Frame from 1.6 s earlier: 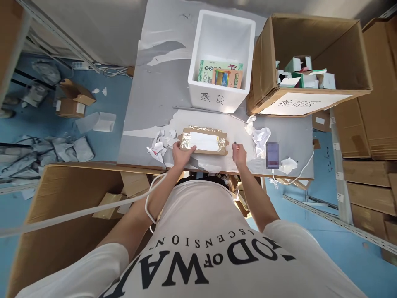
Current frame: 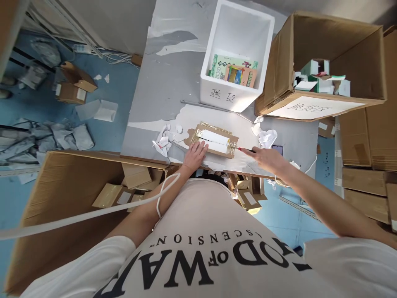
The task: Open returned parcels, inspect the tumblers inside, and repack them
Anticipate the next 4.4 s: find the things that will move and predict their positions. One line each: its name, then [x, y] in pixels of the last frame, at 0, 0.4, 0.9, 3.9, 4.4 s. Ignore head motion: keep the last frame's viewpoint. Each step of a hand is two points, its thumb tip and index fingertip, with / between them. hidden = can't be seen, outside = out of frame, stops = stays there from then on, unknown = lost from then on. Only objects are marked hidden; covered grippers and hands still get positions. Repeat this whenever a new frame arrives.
small taped cardboard parcel: [213, 141] [214, 141] [213, 142] [260, 249] hidden
red and black utility knife: [247, 151] [259, 146] [244, 152] [245, 159] [245, 159]
left hand: [203, 156]/[208, 146] [204, 158]/[208, 145] [203, 159]/[208, 146] [266, 195]/[259, 191] [238, 160]/[237, 150]
right hand: [257, 158]/[239, 150] [263, 159]/[260, 146] [241, 154]/[245, 148] [262, 239]/[261, 237] [259, 166]/[262, 158]

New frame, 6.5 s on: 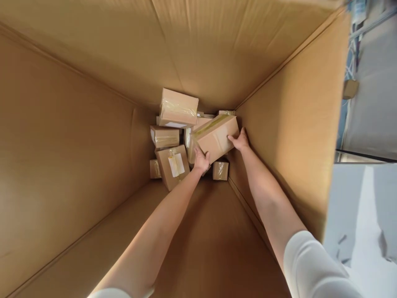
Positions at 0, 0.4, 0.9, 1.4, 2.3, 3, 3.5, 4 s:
brown cardboard parcel with white labels: [216, 138] [207, 144] [201, 146] [197, 158] hidden outside outside outside
left hand: [209, 153]/[196, 146] [189, 148]/[185, 142] [177, 139]/[183, 140] [162, 147]/[179, 152] unknown
right hand: [228, 138]/[243, 128] [225, 144]/[230, 140] [223, 149]/[217, 146] [236, 157]/[223, 157] unknown

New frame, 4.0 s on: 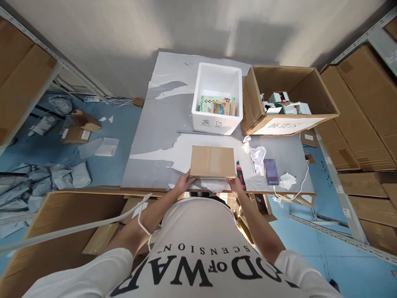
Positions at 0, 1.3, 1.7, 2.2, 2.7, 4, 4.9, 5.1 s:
left hand: [196, 179]/[197, 173] [192, 181]/[191, 173] [191, 171]/[191, 172] [194, 159]/[191, 168] [195, 180]/[193, 172] [194, 181]/[193, 176] [188, 167]/[189, 167] [191, 180]/[191, 173]
right hand: [225, 178]/[226, 173] [228, 184]/[231, 173] [231, 175]/[232, 175] [230, 167]/[231, 171] [226, 185]/[228, 175] [228, 183]/[229, 175] [233, 172]/[231, 171] [227, 183]/[228, 174]

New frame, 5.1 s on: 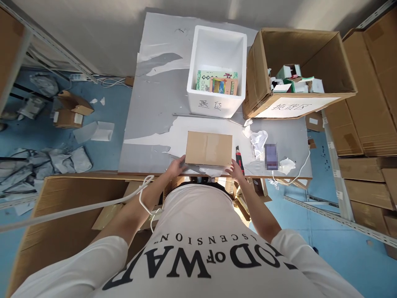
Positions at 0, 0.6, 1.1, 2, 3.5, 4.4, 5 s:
red and black utility knife: [239, 160] [239, 160] [241, 154] [184, 146] [265, 167] [249, 148] [249, 169]
brown cardboard parcel with white labels: [208, 149] [210, 150] [209, 147] [208, 147] [218, 154] [209, 143] [210, 142]
left hand: [188, 165]/[189, 158] [189, 149]/[186, 158] [188, 146]/[186, 151] [194, 162]/[202, 156] [203, 165]/[212, 142] [204, 159]/[212, 132] [205, 159]/[212, 132]
right hand: [225, 168]/[226, 159] [230, 153]/[230, 158] [232, 163]/[239, 159] [213, 149]/[197, 144] [252, 168]/[252, 160] [245, 157]/[242, 148] [249, 173]/[247, 163]

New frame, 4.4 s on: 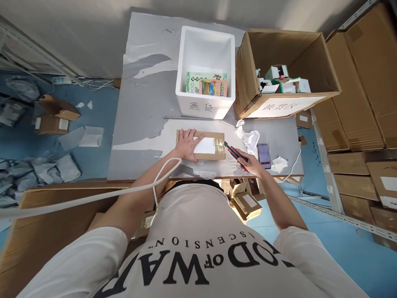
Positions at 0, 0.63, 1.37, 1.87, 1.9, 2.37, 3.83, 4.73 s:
red and black utility knife: [236, 155] [238, 169] [227, 162] hidden hidden hidden [223, 135] [228, 150]
left hand: [197, 162]/[204, 135] [198, 162]/[204, 134] [180, 137]/[182, 129] [187, 168]/[185, 165] [188, 169]/[186, 167] [181, 163]/[182, 151] [172, 153]/[171, 150] [198, 161]/[192, 136]
right hand: [237, 158]/[235, 149] [242, 174]/[240, 165] [228, 161]/[228, 161] unknown

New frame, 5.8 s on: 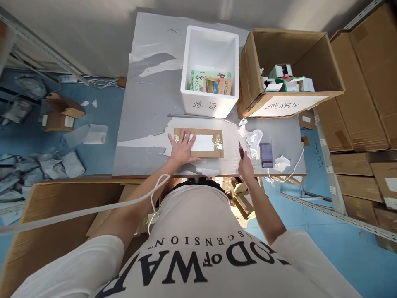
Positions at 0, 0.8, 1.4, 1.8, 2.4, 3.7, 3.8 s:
red and black utility knife: [241, 152] [233, 164] stops
left hand: [201, 157]/[195, 135] [198, 166]/[198, 151] [194, 164]/[192, 144] [178, 154]/[181, 132] [202, 150]/[199, 151] [205, 148]/[205, 148] [202, 147]/[203, 148]
right hand: [242, 160]/[246, 151] [207, 142]/[202, 132] [209, 129]/[206, 121] [213, 154]/[209, 153] [207, 145]/[205, 147] [208, 138]/[209, 135] [211, 136]/[212, 134]

